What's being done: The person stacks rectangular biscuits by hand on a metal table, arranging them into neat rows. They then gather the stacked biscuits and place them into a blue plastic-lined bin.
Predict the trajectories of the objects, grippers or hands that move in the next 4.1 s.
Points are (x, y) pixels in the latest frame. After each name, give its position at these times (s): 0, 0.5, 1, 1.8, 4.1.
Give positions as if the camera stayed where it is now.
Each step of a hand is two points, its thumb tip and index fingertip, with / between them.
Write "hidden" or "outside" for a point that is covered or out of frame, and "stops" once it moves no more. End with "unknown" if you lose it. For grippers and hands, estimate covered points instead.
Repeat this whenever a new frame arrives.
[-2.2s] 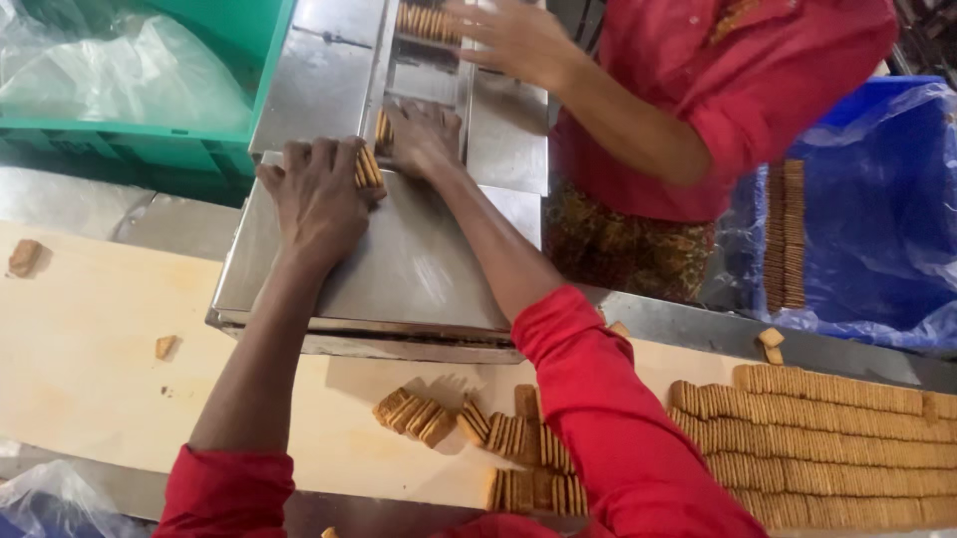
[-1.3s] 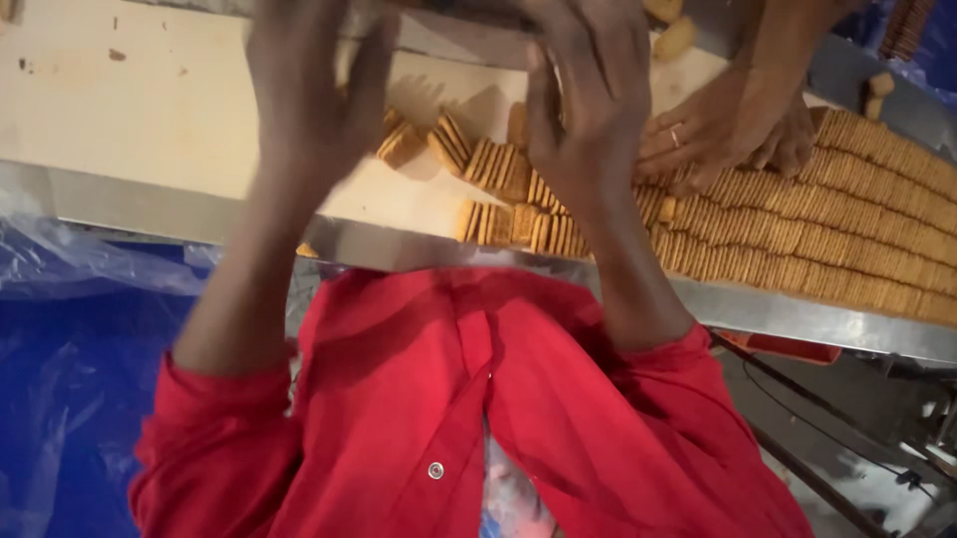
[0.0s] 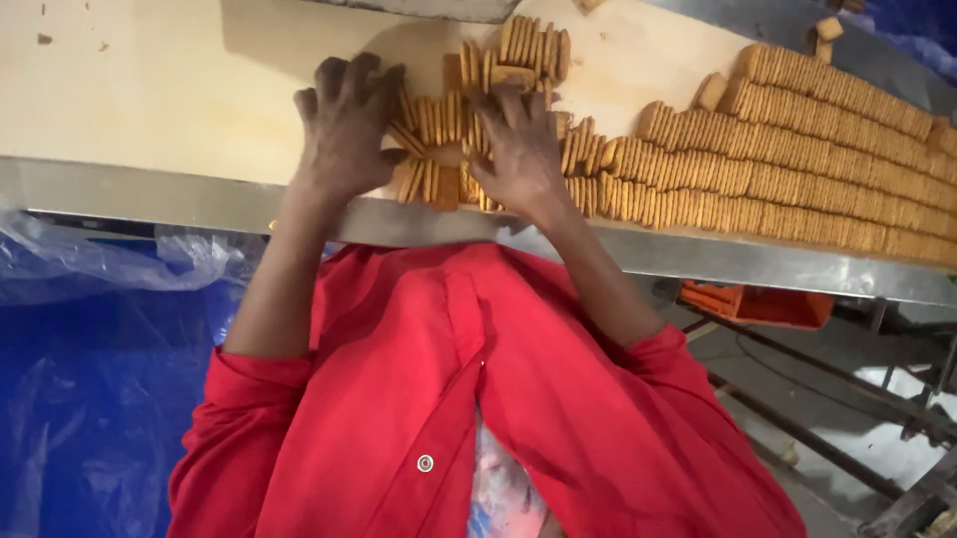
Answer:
bunch of biscuits: (429, 120) (416, 117) (400, 109) outside (277, 99)
left hand: (404, 158)/(401, 71) (421, 168)/(366, 64) (364, 131)/(344, 83) outside (301, 119)/(309, 86)
right hand: (474, 162)/(477, 100) (452, 143)/(433, 80) (419, 143)/(396, 50) (417, 53)/outside (500, 118)/(506, 83)

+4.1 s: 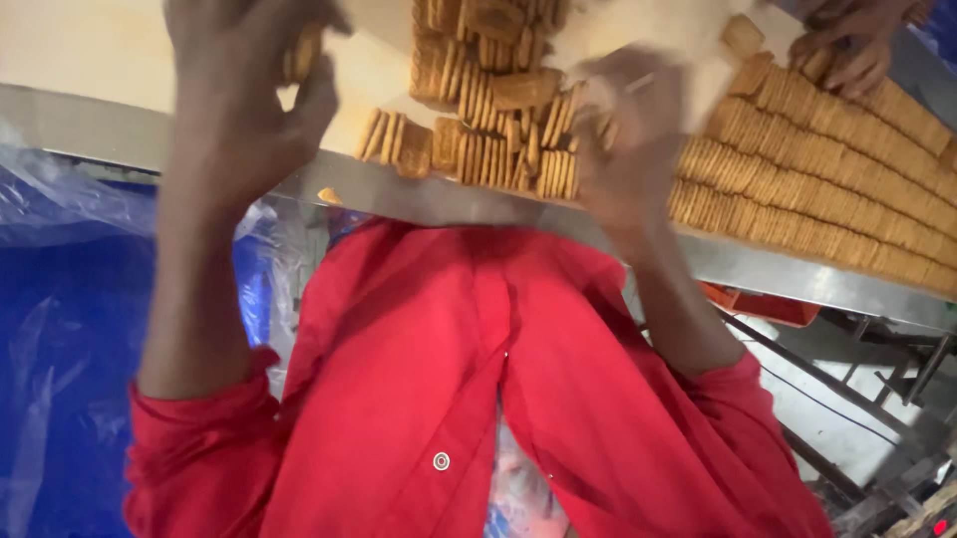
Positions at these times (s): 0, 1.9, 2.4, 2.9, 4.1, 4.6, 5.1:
handful of biscuits: (384, 139) (384, 139) (384, 139) (389, 158) (355, 76) (332, 74) (332, 64)
right hand: (562, 106)/(576, 65) (579, 123)/(583, 80) (676, 146)/(678, 131) (551, 202)/(561, 168) (490, 210)/(507, 155) (482, 209)/(498, 150) (464, 208)/(470, 144)

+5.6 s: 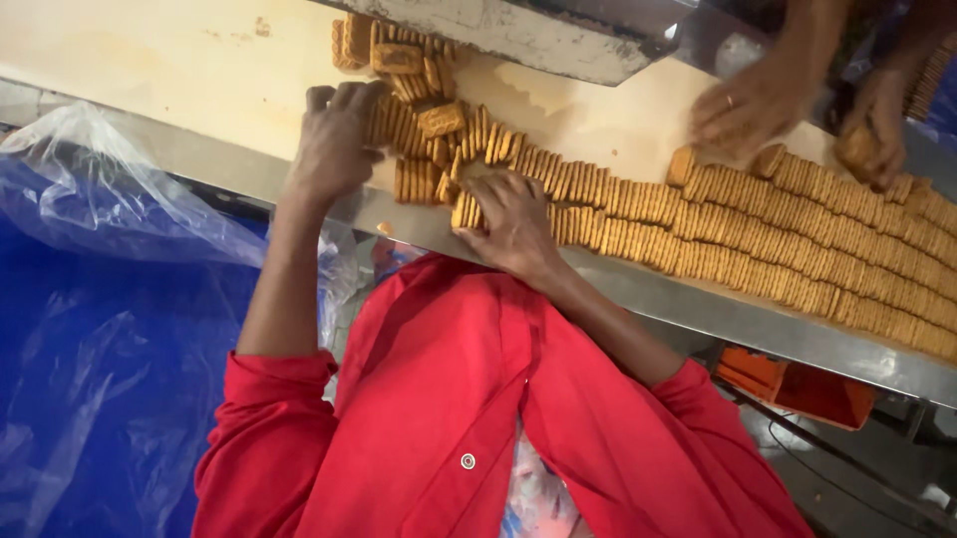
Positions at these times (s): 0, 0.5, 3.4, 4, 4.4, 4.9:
handful of biscuits: (377, 120) (351, 122) hidden hidden hidden hidden
small stack of biscuits: hidden (518, 171) outside hidden hidden hidden
row of upright biscuits: hidden hidden (454, 190) (454, 190) (454, 190) (424, 174)
left hand: (380, 150)/(377, 85) (382, 157)/(373, 94) (280, 127)/(276, 101) unknown
right hand: (456, 231)/(465, 175) (508, 201)/(529, 137) outside unknown

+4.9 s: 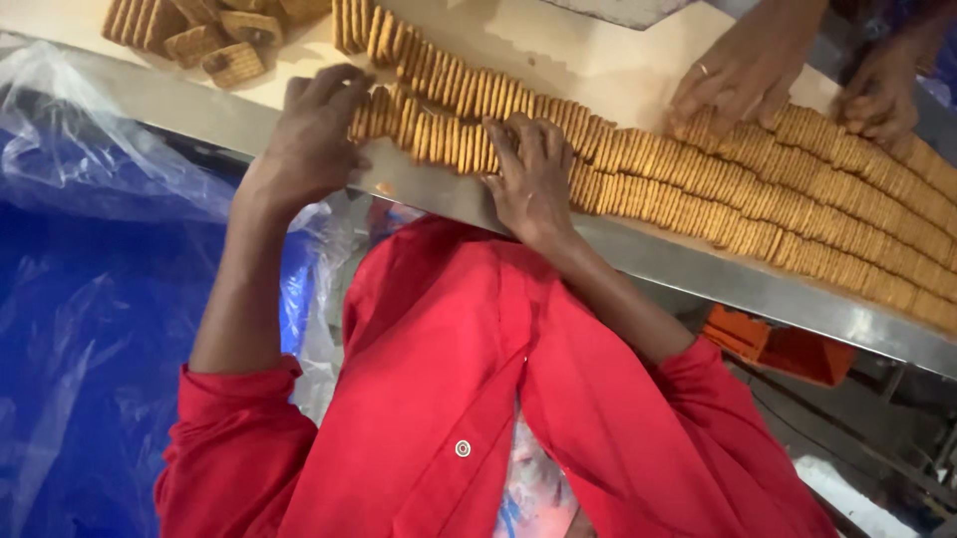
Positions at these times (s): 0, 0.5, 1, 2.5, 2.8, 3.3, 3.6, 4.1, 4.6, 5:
row of upright biscuits: (426, 134) (396, 138) (434, 22) hidden hidden hidden hidden hidden hidden hidden
row of upright biscuits: (411, 57) (411, 57) (411, 57) (411, 57) (340, 32) (318, 55) (326, 58) (276, 42) outside outside
left hand: (351, 143)/(362, 82) (354, 148)/(359, 86) (407, 77)/outside unknown
right hand: (483, 181)/(491, 124) (461, 179)/(456, 117) (459, 91)/outside outside (554, 15)/outside (429, 109)/(426, 25) (417, 100)/(405, 24) (346, 104)/(312, 18) outside outside

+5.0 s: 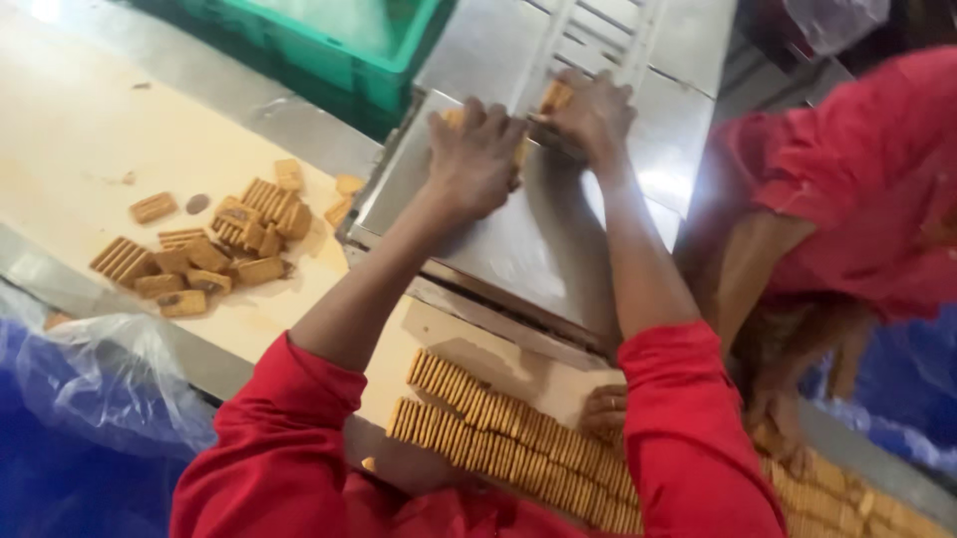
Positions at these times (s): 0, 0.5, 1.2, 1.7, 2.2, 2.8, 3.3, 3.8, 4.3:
row of upright biscuits: (516, 131) (552, 88) (290, 37) (290, 37) (290, 37) hidden hidden hidden hidden
few stacked biscuits: hidden hidden (259, 201) (259, 201) (259, 201) (259, 201) (311, 242) (308, 312) (243, 356)
left hand: (513, 180)/(513, 122) (585, 110)/(582, 87) (234, 192)/(231, 172) (159, 196)/(160, 178) (181, 222)/(187, 192) (209, 214)/(211, 187) (331, 238)/(326, 229) (323, 323)/(317, 315) (255, 348)/(254, 319)
right hand: (533, 123)/(561, 76) (640, 69)/(646, 35) (580, 262)/(581, 238) (570, 254)/(571, 233) (571, 253)/(575, 234) (571, 251)/(573, 232) (571, 254)/(570, 235) (571, 246)/(573, 229) (567, 279)/(570, 250)

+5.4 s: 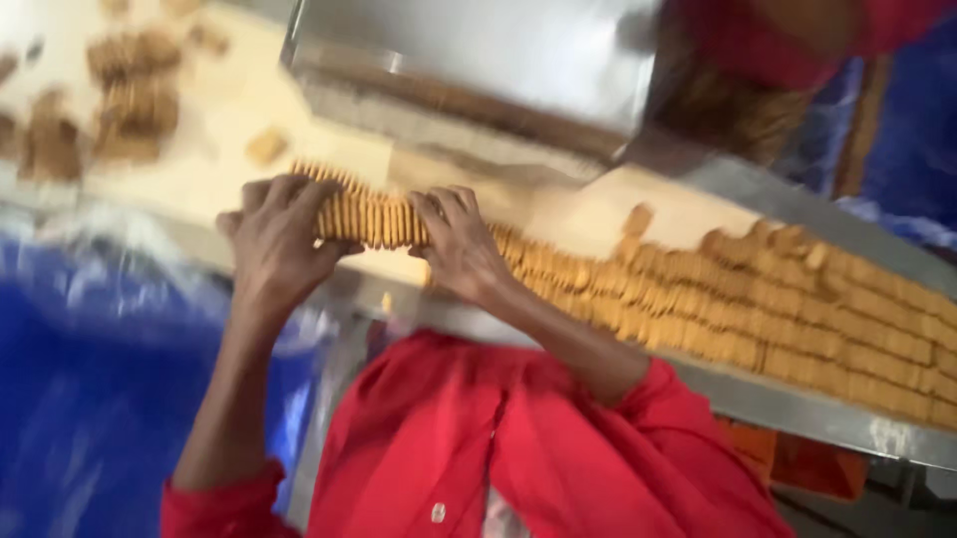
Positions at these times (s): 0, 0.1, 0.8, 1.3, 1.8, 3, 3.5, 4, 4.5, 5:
row of upright biscuits: (368, 218) (410, 154) outside outside hidden hidden hidden hidden hidden hidden
row of upright biscuits: (332, 181) (332, 181) (332, 181) (332, 181) (311, 183) outside outside hidden hidden hidden
row of upright biscuits: (469, 272) (469, 272) (469, 272) (469, 272) (469, 272) (469, 272) (469, 272) (469, 272) (420, 264) (454, 142)
left hand: (355, 249)/(337, 186) (393, 194)/(368, 123) outside outside (313, 153)/(276, 100) (443, 8)/outside outside unknown
right hand: (414, 252)/(413, 191) (448, 197)/(453, 117) outside (559, 105)/(567, 81) (488, 170)/(491, 144) outside outside (537, 261)/(541, 232) (457, 304)/(460, 257) (487, 194)/(505, 112)

